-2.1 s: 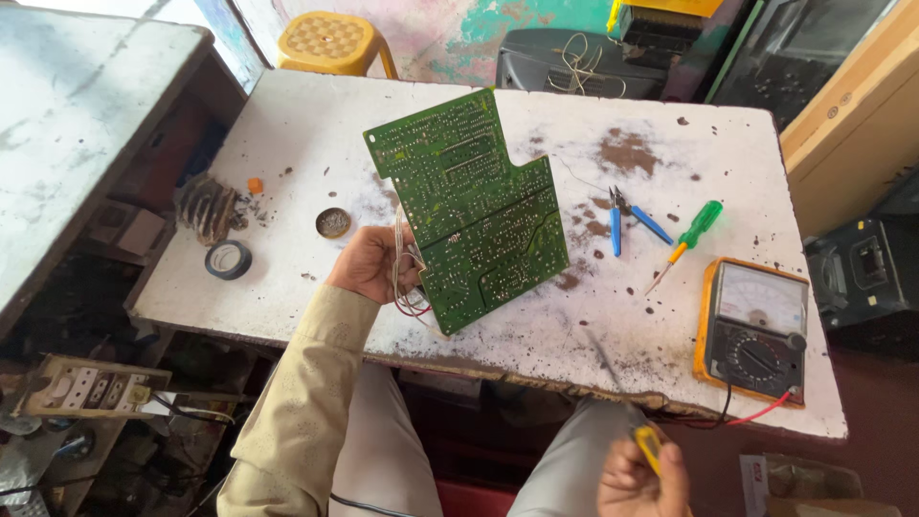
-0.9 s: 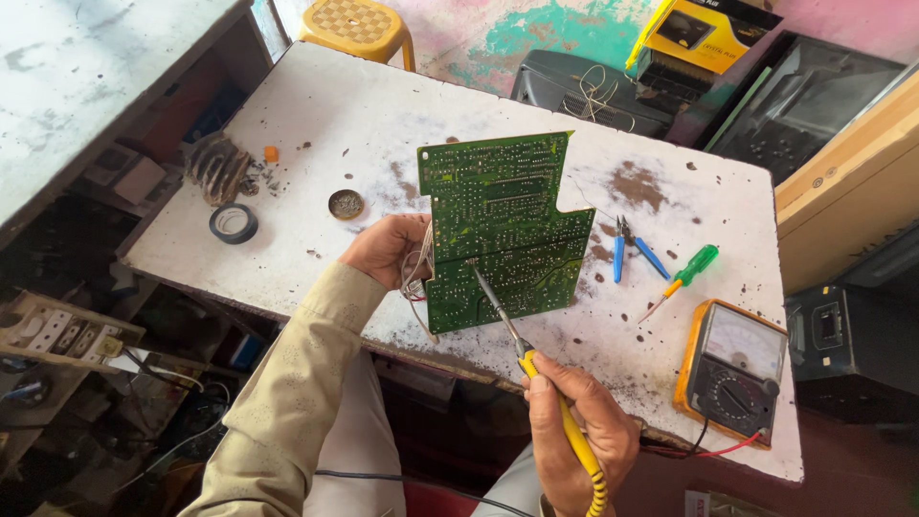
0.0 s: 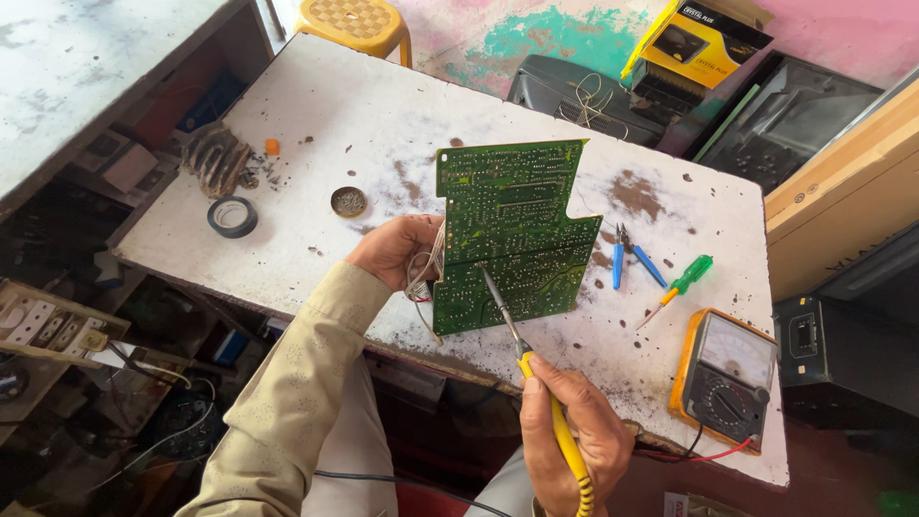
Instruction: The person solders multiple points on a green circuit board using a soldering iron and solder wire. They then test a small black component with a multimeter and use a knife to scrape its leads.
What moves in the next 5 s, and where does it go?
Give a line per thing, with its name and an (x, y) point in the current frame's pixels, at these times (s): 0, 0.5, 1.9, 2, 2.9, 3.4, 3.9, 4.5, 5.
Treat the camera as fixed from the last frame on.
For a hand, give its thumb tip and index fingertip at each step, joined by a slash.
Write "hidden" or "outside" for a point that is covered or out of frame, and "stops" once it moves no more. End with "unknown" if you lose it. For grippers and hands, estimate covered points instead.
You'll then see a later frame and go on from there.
green circuit board: (511, 236) (513, 235) (511, 231) (511, 232) (511, 231) (505, 232) (486, 231) stops
yellow-handled soldering iron: (528, 365) (525, 368) (512, 367) (513, 370) (498, 370) (559, 381) (521, 371) (514, 375) (515, 376)
left hand: (447, 234)/(467, 231) (449, 237)/(467, 234) (450, 242)/(468, 235) (450, 244)/(466, 240) (454, 246)/(468, 240) (444, 247)/(454, 240) (428, 240)/(443, 240) (423, 241)/(435, 242) (423, 239)/(435, 240)
right hand: (535, 381)/(539, 357) (527, 384)/(534, 359) (512, 382)/(520, 356) (513, 384)/(521, 358) (488, 383)/(495, 359) (574, 396)/(574, 374) (531, 388)/(534, 366) (509, 396)/(520, 374) (516, 395)/(525, 375)

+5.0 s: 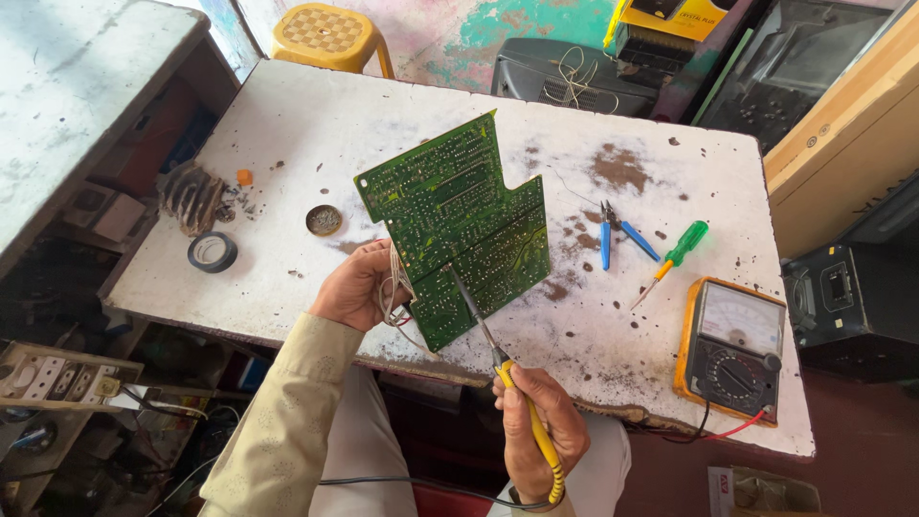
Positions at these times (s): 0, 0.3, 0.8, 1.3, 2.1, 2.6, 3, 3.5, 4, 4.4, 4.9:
green circuit board: (459, 228) (459, 228) (460, 230) (460, 230) (463, 230) (461, 228) (459, 227) (435, 218) (457, 217) (458, 229) (460, 228)
yellow-handled soldering iron: (507, 373) (507, 373) (506, 372) (514, 372) (522, 366) (517, 370) (520, 367) (646, 457) (621, 428) (522, 373) (514, 371)
left hand: (402, 247)/(414, 246) (401, 249)/(414, 248) (400, 251)/(415, 246) (403, 246)/(415, 246) (403, 249)/(413, 247) (406, 250)/(416, 248) (402, 258)/(409, 255) (383, 251)/(399, 246) (400, 251)/(400, 261) (405, 254)/(419, 247) (410, 254)/(417, 251)
right hand: (511, 392)/(517, 371) (512, 391)/(518, 370) (509, 390)/(515, 368) (527, 387)/(528, 365) (547, 376)/(532, 360) (536, 385)/(530, 363) (544, 376)/(534, 361) (668, 475)/(651, 453) (654, 442)/(630, 426) (532, 389)/(534, 364) (519, 391)/(526, 364)

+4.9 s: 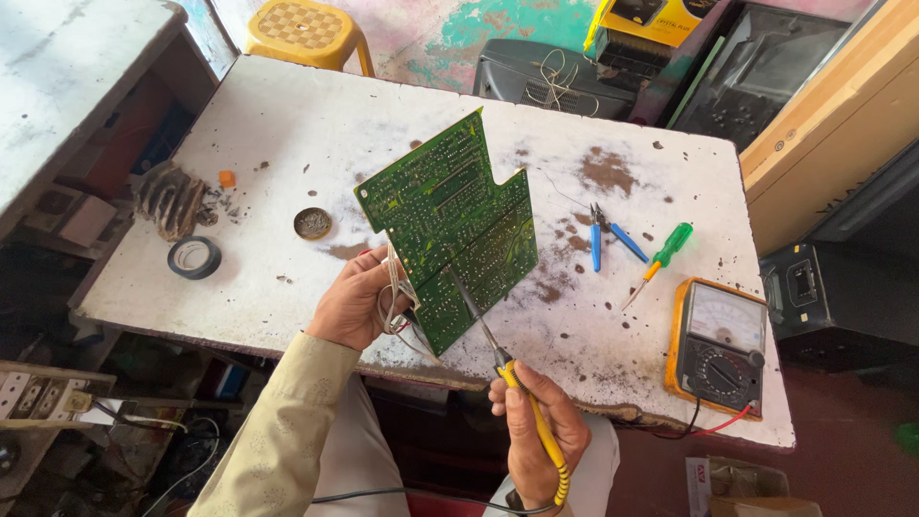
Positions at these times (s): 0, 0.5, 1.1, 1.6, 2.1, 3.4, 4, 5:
green circuit board: (452, 231) (452, 232) (453, 231) (451, 231) (429, 225) (547, 195) (516, 222) (465, 227)
yellow-handled soldering iron: (510, 373) (509, 374) (519, 371) (515, 382) (645, 463) (363, 206) (349, 247) (521, 368)
left hand: (403, 258)/(409, 254) (403, 260)/(411, 254) (403, 258)/(412, 250) (400, 263)/(403, 256) (384, 258)/(394, 258) (472, 256)/(477, 244) (437, 253)/(446, 235) (409, 250)/(423, 250)
right hand: (515, 393)/(521, 366) (515, 394)/(520, 367) (543, 380)/(527, 360) (533, 395)/(528, 371) (667, 475)/(652, 451) (348, 199)/(357, 205) (338, 247)/(345, 238) (543, 377)/(530, 363)

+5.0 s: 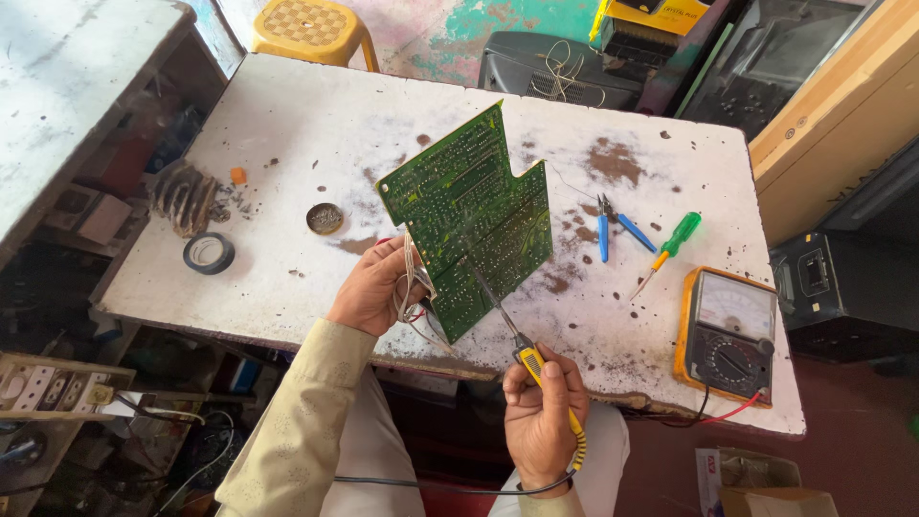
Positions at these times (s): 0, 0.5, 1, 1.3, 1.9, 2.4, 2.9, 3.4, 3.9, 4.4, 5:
green circuit board: (472, 220) (471, 219) (470, 218) (464, 216) (446, 216) (472, 215) stops
yellow-handled soldering iron: (530, 359) (526, 359) (520, 363) (529, 370) (648, 454) (550, 367) (528, 357) (511, 369) (514, 366) (521, 365) (535, 380)
left hand: (418, 244)/(431, 243) (416, 245)/(428, 244) (418, 247)/(430, 244) (408, 246)/(415, 248) (402, 238)/(412, 247) (416, 243)/(419, 250) (418, 243)/(431, 242) (417, 242)/(429, 244) (420, 242)/(429, 243) (419, 243)/(430, 243) (412, 242)/(413, 247)
right hand: (553, 367)/(539, 353) (550, 368)/(533, 352) (541, 371)/(528, 357) (551, 385)/(546, 365) (672, 470)/(656, 445) (576, 380)/(559, 359) (551, 366)/(536, 350) (524, 385)/(523, 362) (522, 385)/(528, 361) (540, 378)/(533, 357) (548, 395)/(547, 370)

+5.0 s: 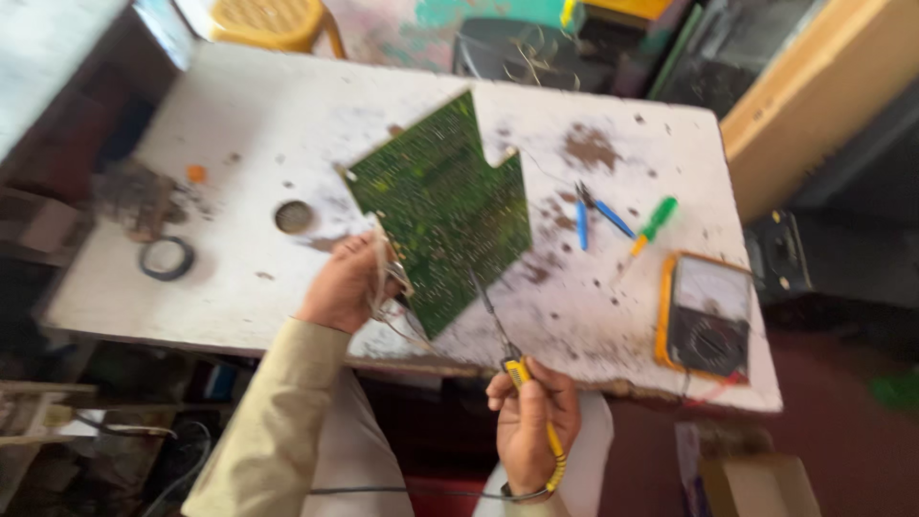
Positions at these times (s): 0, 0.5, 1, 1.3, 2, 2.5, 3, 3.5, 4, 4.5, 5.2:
green circuit board: (445, 210) (420, 206) (450, 212) (451, 211) (451, 211) (451, 212) (450, 212) (453, 212) (459, 216) (460, 218) (471, 228)
yellow-handled soldering iron: (518, 372) (627, 436) (549, 378) (519, 359) (510, 354) (508, 354) (513, 353) (523, 343) (547, 328) (558, 316) (569, 211)
left hand: (387, 237)/(388, 242) (378, 233)/(389, 237) (391, 238)/(394, 249) (392, 238)/(398, 245) (392, 237)/(403, 240) (391, 237)/(401, 245) (392, 235)/(396, 249) (392, 238)/(403, 243) (399, 231)/(408, 236) (401, 228)/(414, 229) (426, 222)/(440, 221)
right hand: (532, 386)/(530, 362) (646, 445)/(633, 424) (569, 392)/(563, 365) (529, 379)/(531, 352) (514, 378)/(519, 352) (512, 378)/(517, 351) (525, 373)/(524, 346) (544, 357)/(532, 335) (571, 334)/(553, 318) (585, 315)/(563, 304) (585, 188)/(562, 201)

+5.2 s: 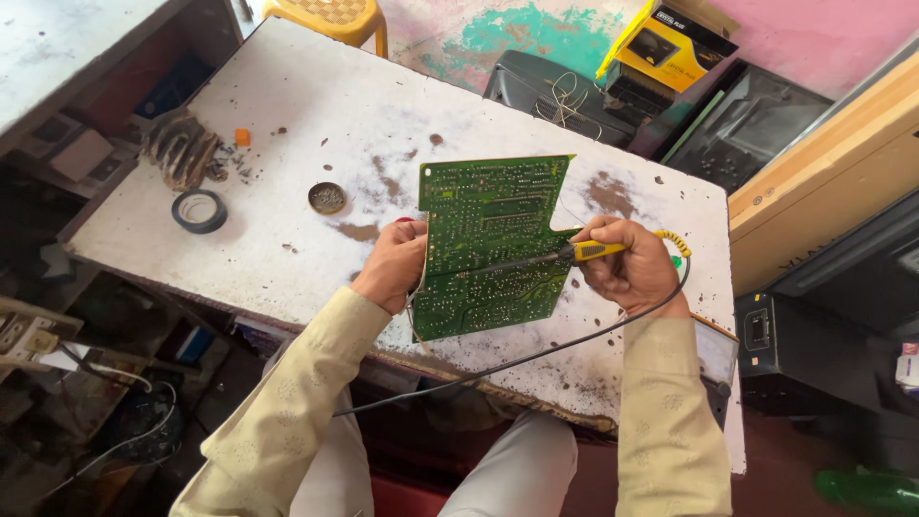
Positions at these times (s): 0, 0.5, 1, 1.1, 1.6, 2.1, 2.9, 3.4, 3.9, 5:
yellow-handled soldering iron: (586, 250) (530, 347) (549, 362) (544, 360) (543, 355) (572, 326) (547, 346) (530, 367) (533, 368) (512, 376)
right hand: (605, 232)/(582, 239) (553, 326)/(533, 339) (573, 368)/(556, 351) (568, 368)/(551, 350) (566, 360)/(550, 344) (600, 326)/(576, 315) (572, 350)/(553, 337) (548, 379)/(541, 360) (555, 378)/(544, 359) (516, 391)/(522, 369)

